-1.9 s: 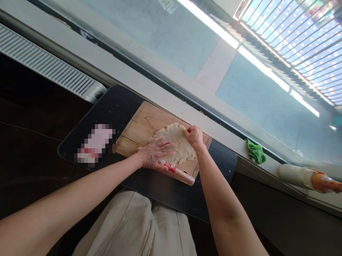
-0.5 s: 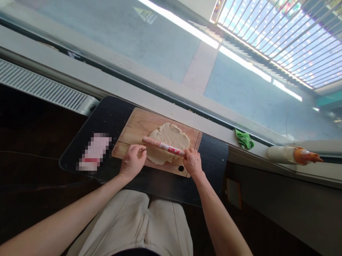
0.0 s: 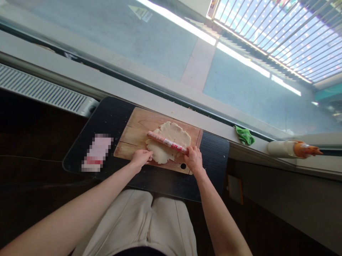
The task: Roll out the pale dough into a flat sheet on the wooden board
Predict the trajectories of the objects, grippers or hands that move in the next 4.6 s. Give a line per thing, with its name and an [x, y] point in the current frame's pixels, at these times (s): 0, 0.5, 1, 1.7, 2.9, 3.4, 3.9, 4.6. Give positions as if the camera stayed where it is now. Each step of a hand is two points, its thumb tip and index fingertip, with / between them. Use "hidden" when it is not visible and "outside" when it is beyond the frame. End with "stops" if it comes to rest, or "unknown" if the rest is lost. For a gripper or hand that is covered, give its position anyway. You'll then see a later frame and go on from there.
thin rolling pin with red and white label: [169, 144] [170, 147] [177, 144] [174, 146] [196, 149] [188, 138] [177, 131] [179, 134]
pale dough sheet: [168, 142] [171, 143] [171, 143] [171, 143] [171, 143] [161, 143] stops
left hand: [154, 154]/[152, 156] [160, 149]/[158, 149] [180, 131]/[177, 131] [174, 137]/[172, 136] [177, 135]/[176, 134] [153, 143]/[151, 143] [147, 136]/[142, 137] [164, 129]/[167, 123]
right hand: [187, 155]/[186, 151] [188, 162]/[185, 156] [192, 142]/[193, 139] [187, 151]/[186, 146] [196, 171]/[197, 170] [186, 160]/[186, 158] [181, 149]/[183, 148] [182, 150]/[185, 150]

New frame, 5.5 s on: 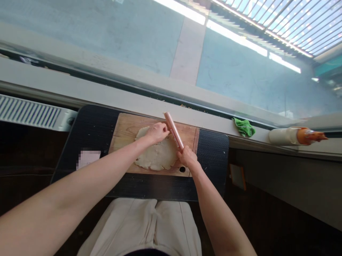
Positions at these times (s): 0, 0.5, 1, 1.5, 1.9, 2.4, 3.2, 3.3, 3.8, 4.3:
thin rolling pin with red and white label: [175, 133] [183, 130] [169, 132] [169, 131] [168, 133] [167, 133] [168, 130] [163, 134] [136, 140] [134, 136]
left hand: [168, 132]/[165, 133] [173, 134]/[168, 133] [168, 117]/[168, 114] [172, 119]/[172, 111] [167, 122]/[169, 120] [166, 122]/[169, 118] [165, 123]/[164, 122] [159, 131]/[159, 128] [126, 139]/[126, 140] [124, 133]/[123, 124]
right hand: [178, 152]/[183, 151] [183, 149]/[186, 149] [176, 140]/[179, 139] [180, 134]/[182, 129] [179, 136]/[180, 131] [179, 136]/[179, 130] [178, 138]/[179, 135] [174, 144]/[176, 140] [152, 129]/[154, 128] [149, 123]/[148, 119]

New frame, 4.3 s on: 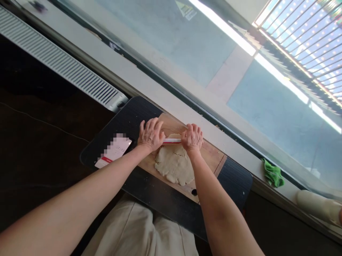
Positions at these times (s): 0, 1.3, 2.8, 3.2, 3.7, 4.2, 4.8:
thin rolling pin with red and white label: [168, 140] [168, 140] [169, 143] [165, 155] [164, 159] [165, 158] [165, 154]
left hand: [163, 134]/[164, 125] [163, 132]/[162, 120] [162, 133]/[160, 122] [153, 146]/[156, 136] [163, 147]/[165, 136] [162, 147]/[165, 136] [163, 142]/[166, 131]
right hand: [186, 133]/[186, 129] [185, 130]/[185, 122] [186, 140]/[187, 133] [185, 161]/[185, 154] [180, 157]/[180, 147] [180, 156]/[181, 146] [181, 153]/[183, 142]

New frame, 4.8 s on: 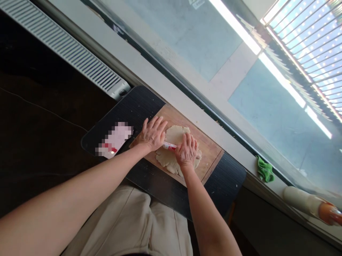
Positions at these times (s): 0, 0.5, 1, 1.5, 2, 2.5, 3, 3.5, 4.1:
thin rolling pin with red and white label: [166, 144] [166, 140] [167, 142] [167, 138] [167, 140] [167, 138] [167, 143] [170, 141] [172, 138]
left hand: [165, 133]/[168, 123] [166, 127]/[168, 116] [164, 132]/[167, 126] [165, 127]/[166, 124] [165, 130]/[165, 130] [164, 128]/[164, 129] [165, 134]/[165, 133] [167, 129]/[168, 122] [173, 137]/[176, 129]
right hand: [181, 145]/[184, 135] [183, 135]/[186, 125] [181, 137]/[183, 128] [183, 131]/[186, 122] [182, 133]/[183, 125] [183, 131]/[187, 121] [188, 137]/[190, 128] [192, 136]/[192, 130] [195, 129]/[194, 124]

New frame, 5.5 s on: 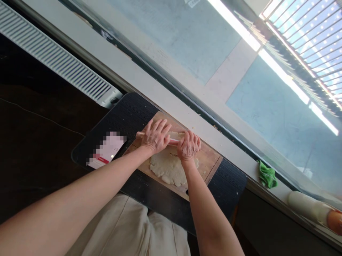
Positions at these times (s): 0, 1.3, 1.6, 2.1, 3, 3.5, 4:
thin rolling pin with red and white label: [166, 140] [162, 156] [159, 171] [160, 167] [161, 163] [163, 156] [160, 168]
left hand: [170, 135]/[172, 124] [160, 164]/[167, 151] [158, 167]/[164, 159] [161, 161]/[166, 152] [162, 157]/[166, 148] [166, 145]/[171, 139] [172, 160]/[176, 152]
right hand: [184, 138]/[185, 130] [178, 168]/[181, 157] [187, 171]/[185, 167] [180, 163]/[181, 155] [186, 158]/[186, 150] [188, 148]/[186, 143] [179, 165]/[180, 153]

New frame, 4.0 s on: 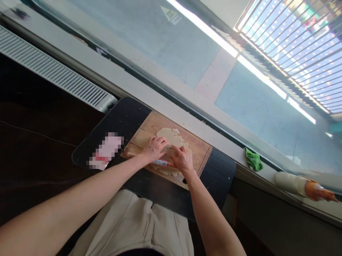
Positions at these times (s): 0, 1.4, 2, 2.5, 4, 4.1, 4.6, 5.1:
thin rolling pin with red and white label: [156, 161] [155, 160] [163, 153] [161, 152] [163, 150] stops
left hand: [166, 152]/[169, 146] [164, 166]/[168, 150] [166, 158]/[171, 147] [167, 157]/[174, 142] [167, 157]/[174, 136] [167, 157]/[175, 136] stops
right hand: [173, 157]/[173, 146] [171, 154]/[169, 150] [178, 154]/[178, 148] [179, 151]/[178, 147] [182, 143]/[179, 135] [179, 146]/[180, 139] [189, 145]/[183, 143] [187, 146]/[186, 148]

